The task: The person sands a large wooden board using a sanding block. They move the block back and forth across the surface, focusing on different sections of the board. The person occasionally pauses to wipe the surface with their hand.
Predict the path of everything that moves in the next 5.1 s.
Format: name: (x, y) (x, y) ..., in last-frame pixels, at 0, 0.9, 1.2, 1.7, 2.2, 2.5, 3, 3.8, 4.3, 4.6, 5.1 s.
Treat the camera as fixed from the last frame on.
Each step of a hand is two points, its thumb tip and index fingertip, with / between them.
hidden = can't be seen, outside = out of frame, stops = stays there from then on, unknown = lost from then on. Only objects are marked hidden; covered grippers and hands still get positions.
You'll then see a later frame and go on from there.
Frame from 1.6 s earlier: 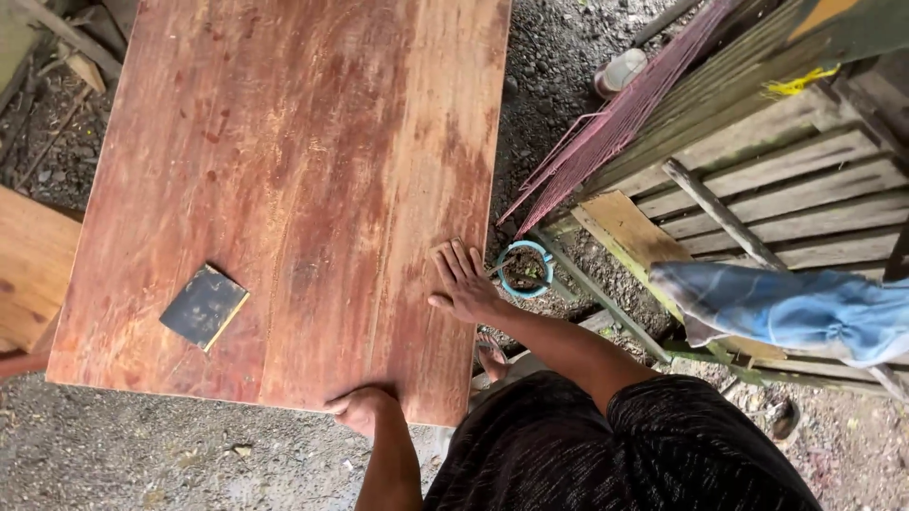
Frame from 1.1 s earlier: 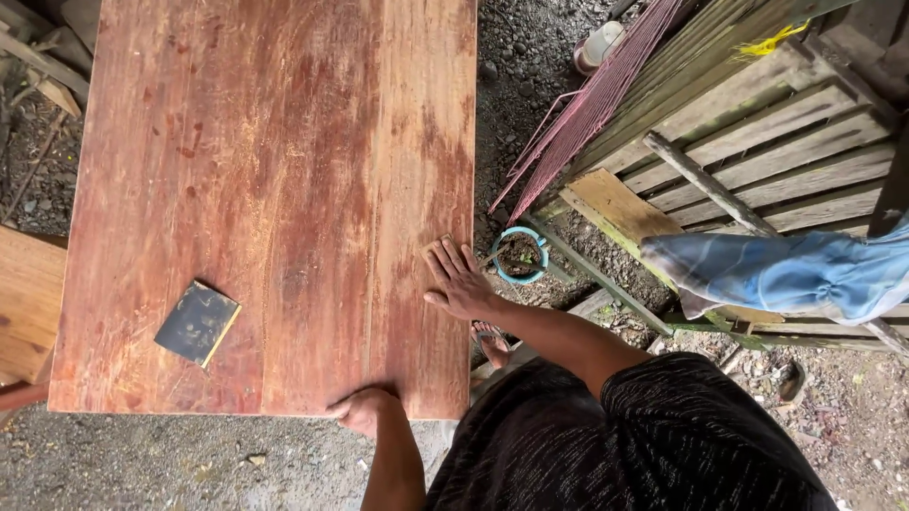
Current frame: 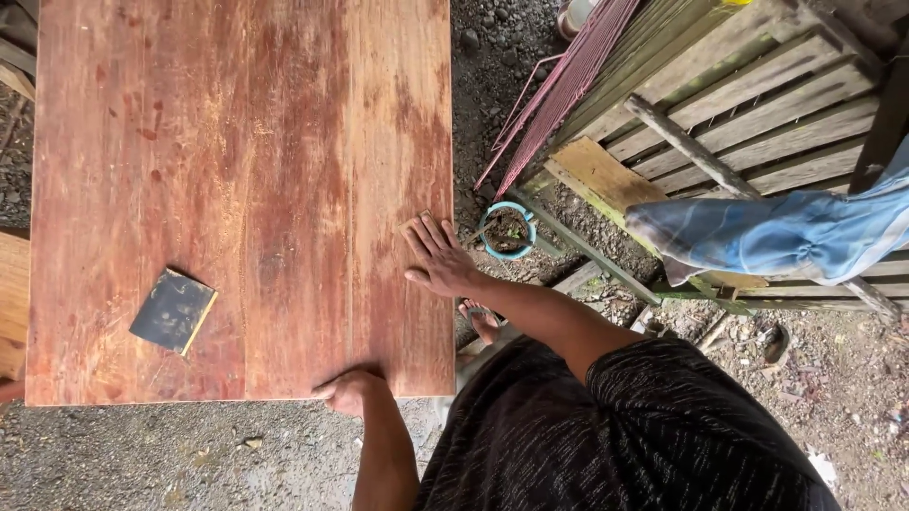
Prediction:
small tan sandpaper piece: (423, 233) (433, 248) (433, 199) (427, 188) (426, 264) (420, 223) (413, 268) (425, 186) (425, 168) (426, 172) (421, 264)
right hand: (405, 276)/(406, 231) (418, 285)/(409, 254) (411, 235)/(412, 194) (405, 231)/(397, 189) (410, 307)/(407, 259) (404, 261)/(402, 219) (399, 315)/(391, 263) (399, 230)/(407, 185) (399, 199)/(404, 157) (400, 199)/(406, 163) (393, 305)/(405, 259)

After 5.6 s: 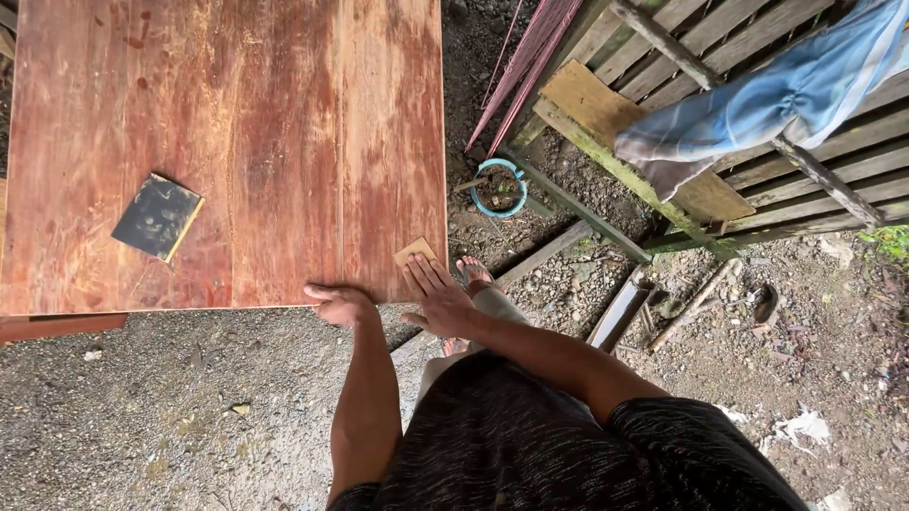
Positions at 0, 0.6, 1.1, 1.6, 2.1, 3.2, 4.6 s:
small tan sandpaper piece: (419, 261) (413, 207) (405, 261) (408, 265) (411, 258) (415, 258) (371, 132)
left hand: (314, 281)/(323, 296) (314, 281)/(324, 298) (313, 289)/(327, 298) (312, 280)/(327, 292) (317, 277)/(328, 290) (424, 274)/(417, 254) (395, 158)/(381, 123)
right hand: (398, 319)/(403, 267) (384, 254)/(397, 210) (392, 307)/(389, 261) (392, 320)/(390, 272) (396, 307)/(395, 263) (415, 303)/(406, 269) (439, 246)/(454, 225)

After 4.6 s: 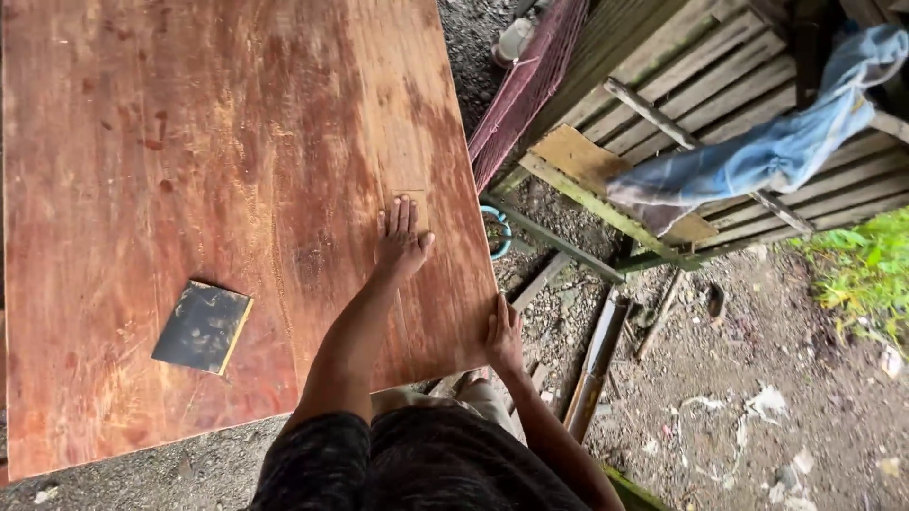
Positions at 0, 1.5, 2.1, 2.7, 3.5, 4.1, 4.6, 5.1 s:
small tan sandpaper piece: (406, 212) (440, 327) (419, 294) (413, 285) (411, 277) (408, 255) (382, 191) (424, 322)
left hand: (433, 234)/(413, 202) (401, 315)/(395, 287) (375, 249)/(367, 222) (374, 252)/(367, 223) (365, 251)/(365, 223) (365, 261)/(364, 229) (363, 262)/(363, 232) (361, 253)/(357, 228)
right hand: (492, 313)/(500, 290) (430, 351)/(431, 322) (400, 318)/(405, 286) (386, 311)/(397, 276) (383, 303)/(392, 268) (385, 272)/(389, 239) (359, 211)/(367, 176) (399, 359)/(406, 320)

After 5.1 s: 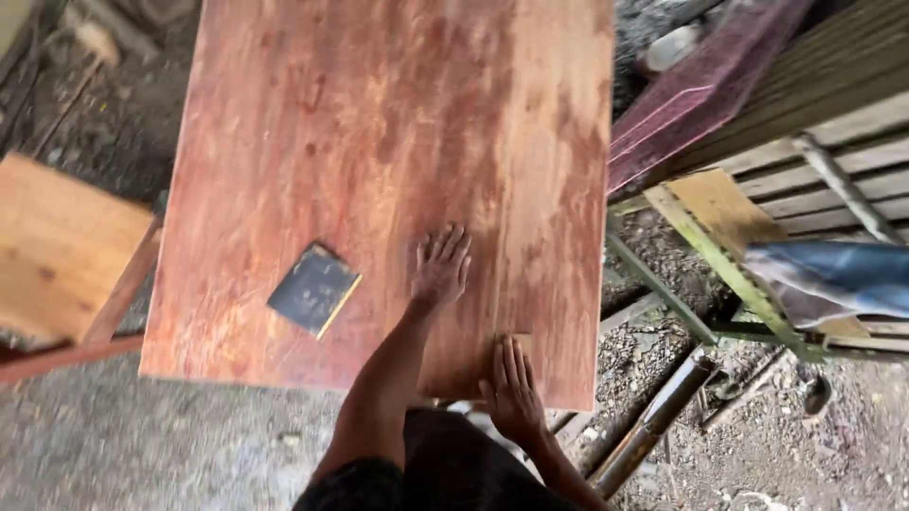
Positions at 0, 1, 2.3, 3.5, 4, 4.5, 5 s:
small tan sandpaper piece: (513, 355) (502, 274) (504, 346) (501, 249) (481, 328) (493, 278) (486, 277)
left hand: (466, 265)/(470, 240) (458, 267)/(464, 234) (464, 268)/(470, 233) (534, 285)/(524, 242) (515, 366)/(505, 316) (528, 312)/(515, 268) (520, 310)/(507, 270)
right hand: (479, 384)/(496, 348) (475, 293)/(489, 258) (471, 367)/(488, 331) (587, 355)/(606, 356) stops

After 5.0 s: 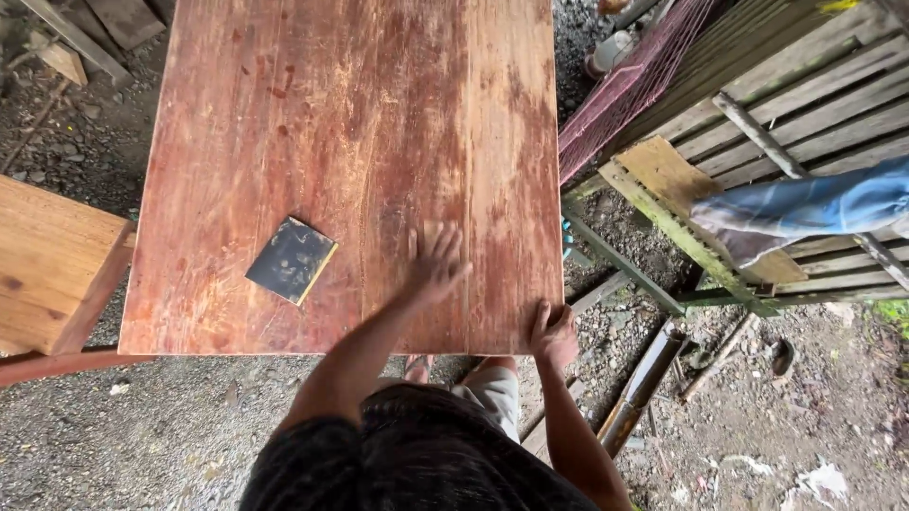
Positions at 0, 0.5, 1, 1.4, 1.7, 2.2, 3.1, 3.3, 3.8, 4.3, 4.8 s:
small tan sandpaper piece: (440, 241) (458, 313) (461, 223) (466, 318) (452, 230) (469, 284) (466, 306) (440, 319) (407, 199) (447, 263) (482, 288)
left hand: (473, 269)/(460, 235) (487, 346)/(482, 298) (496, 253)/(480, 217) (492, 360)/(487, 309) (486, 259)/(470, 222) (502, 315)/(491, 271) (498, 336)/(484, 291) (471, 351)/(459, 309) (452, 221)/(427, 192) (487, 293)/(468, 255) (478, 324)/(483, 291)
right hand: (544, 307)/(559, 310) (543, 308)/(561, 311) (543, 307)/(560, 309) (545, 308)/(560, 311) (544, 308)/(560, 312) (544, 309)/(560, 311) (550, 315)/(562, 317) (550, 316)/(563, 318) (550, 315)/(562, 320) (552, 310)/(564, 314) (485, 305)/(482, 281)

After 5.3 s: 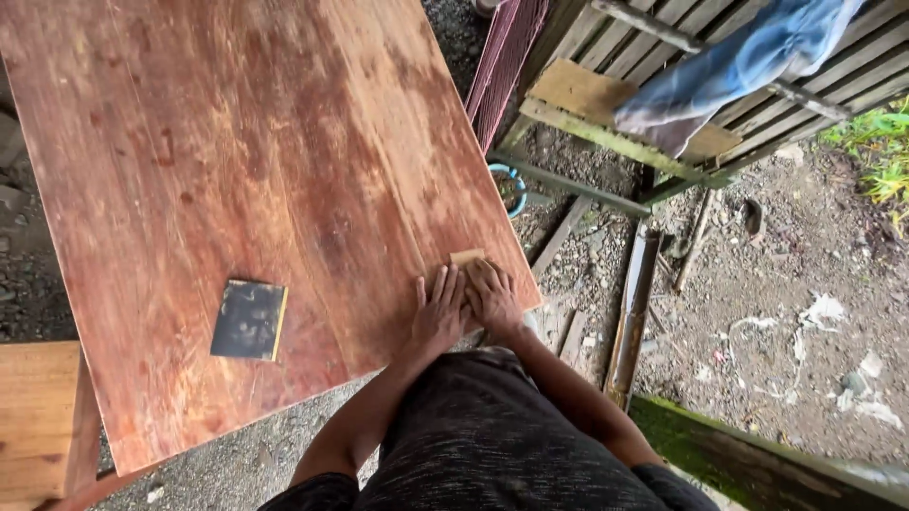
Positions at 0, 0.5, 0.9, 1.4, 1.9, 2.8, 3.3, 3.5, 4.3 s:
small tan sandpaper piece: (469, 270) (497, 219) (503, 212) (476, 173) (495, 225) (459, 151) (472, 172) (472, 180) (466, 171)
left hand: (471, 307)/(463, 273) (493, 265)/(490, 225) (461, 272)/(430, 259) (402, 244)/(366, 253) (368, 227)/(342, 245) (366, 230)/(339, 253) (368, 233)/(339, 248) (371, 235)/(340, 249) (376, 228)/(344, 237)
right hand: (464, 290)/(467, 266) (492, 243)/(483, 209) (483, 248)/(484, 205) (456, 207)/(459, 166) (474, 247)/(477, 215) (440, 169)/(445, 138) (453, 195)/(453, 164) (451, 211)/(456, 176) (443, 204)/(447, 161)

